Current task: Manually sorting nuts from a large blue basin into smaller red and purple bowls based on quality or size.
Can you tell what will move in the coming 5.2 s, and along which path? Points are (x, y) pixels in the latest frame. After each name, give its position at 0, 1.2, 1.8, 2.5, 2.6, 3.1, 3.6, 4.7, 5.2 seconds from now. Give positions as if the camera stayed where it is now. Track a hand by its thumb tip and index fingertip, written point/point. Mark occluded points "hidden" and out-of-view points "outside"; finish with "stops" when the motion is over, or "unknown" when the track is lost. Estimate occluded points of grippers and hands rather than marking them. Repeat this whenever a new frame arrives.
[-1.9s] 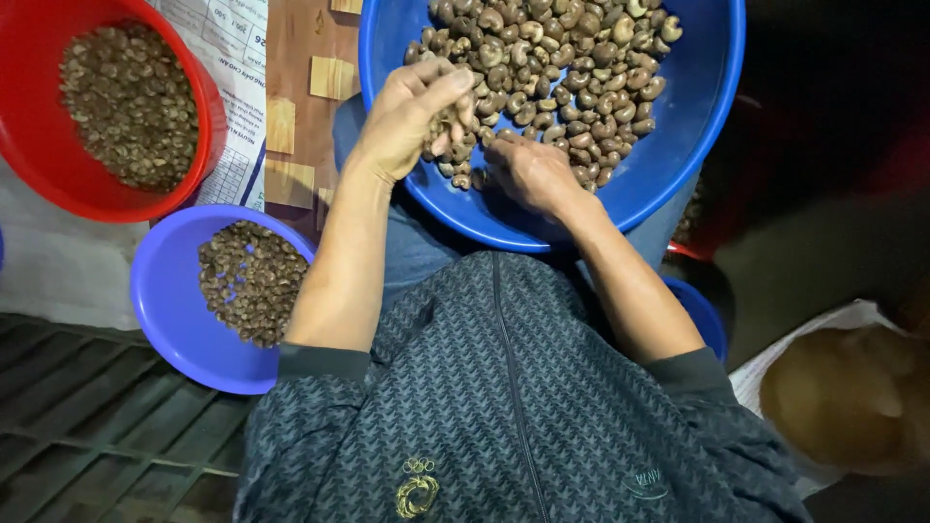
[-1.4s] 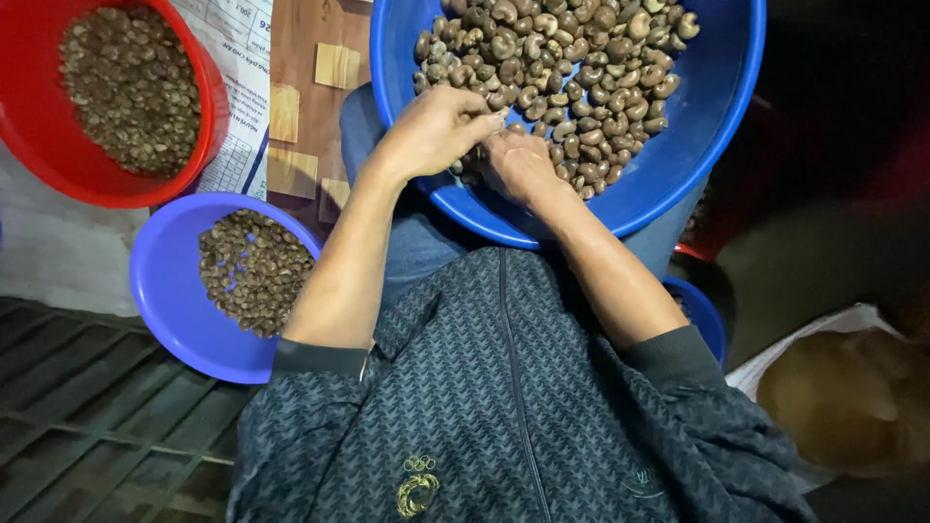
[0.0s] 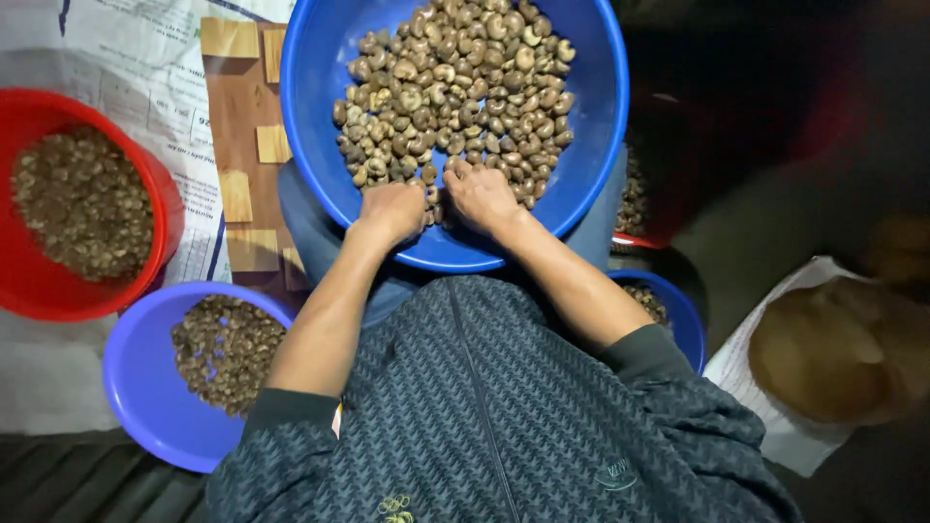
handful of brown cashew nuts: hidden (390, 163) (386, 173) hidden hidden hidden hidden (455, 172) (652, 268)
left hand: (414, 206)/(407, 204) (384, 125)/(392, 151) (389, 139)/(393, 134) (421, 177)/(425, 171) (423, 180)/(426, 170) (423, 189)/(417, 174) (409, 191)/(412, 174) (510, 171)/(513, 164) (421, 168)/(427, 157)
right hand: (455, 183)/(454, 181) (426, 215)/(425, 202) (497, 181)/(483, 158) (486, 189)/(485, 179) (483, 190)/(484, 182) (480, 194)/(485, 183) (477, 168)/(466, 136) (458, 129)/(429, 133) (651, 245)/(637, 238)

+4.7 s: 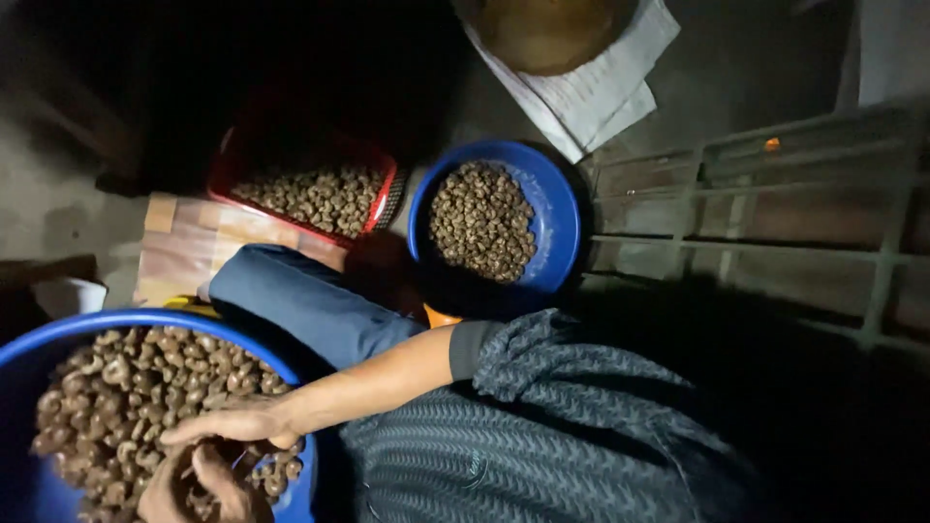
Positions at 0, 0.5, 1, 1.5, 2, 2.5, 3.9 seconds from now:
handful of brown cashew nuts: (203, 477) (399, 244) (519, 178) hidden hidden hidden hidden
left hand: (201, 452)/(204, 430) (184, 520)/(174, 510) (264, 521)/(251, 518) (270, 487)/(254, 479) outside (273, 435)/(281, 429) (161, 522)/(172, 505)
right hand: (173, 437)/(170, 467) (372, 242)/(362, 250) (505, 187)/(515, 176) (355, 267)/(333, 254) (281, 399)/(236, 421) (261, 407)/(237, 403) (232, 477)/(225, 475)

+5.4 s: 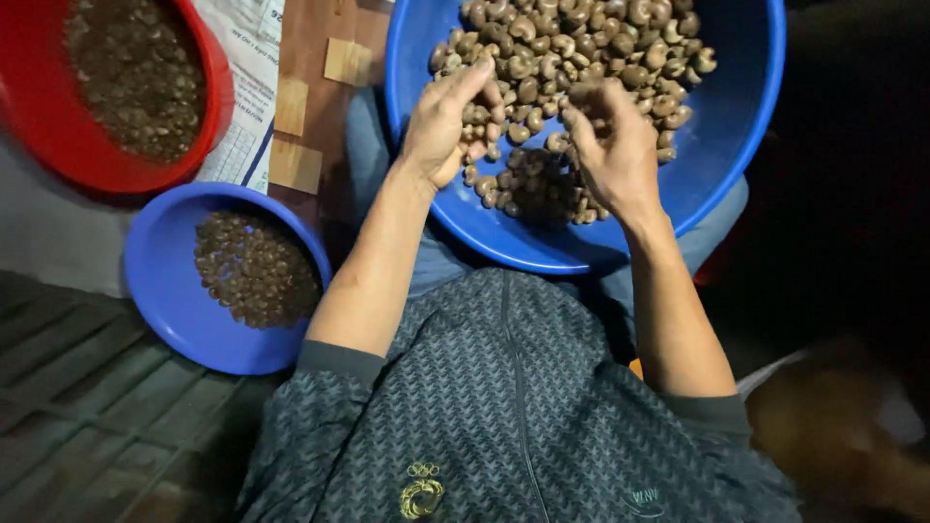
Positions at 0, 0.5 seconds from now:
small bunch of brown cashew nuts: (477, 119) (451, 93)
left hand: (482, 64)/(490, 98) (478, 88)/(484, 92)
right hand: (570, 117)/(574, 96) (474, 143)/(470, 125)

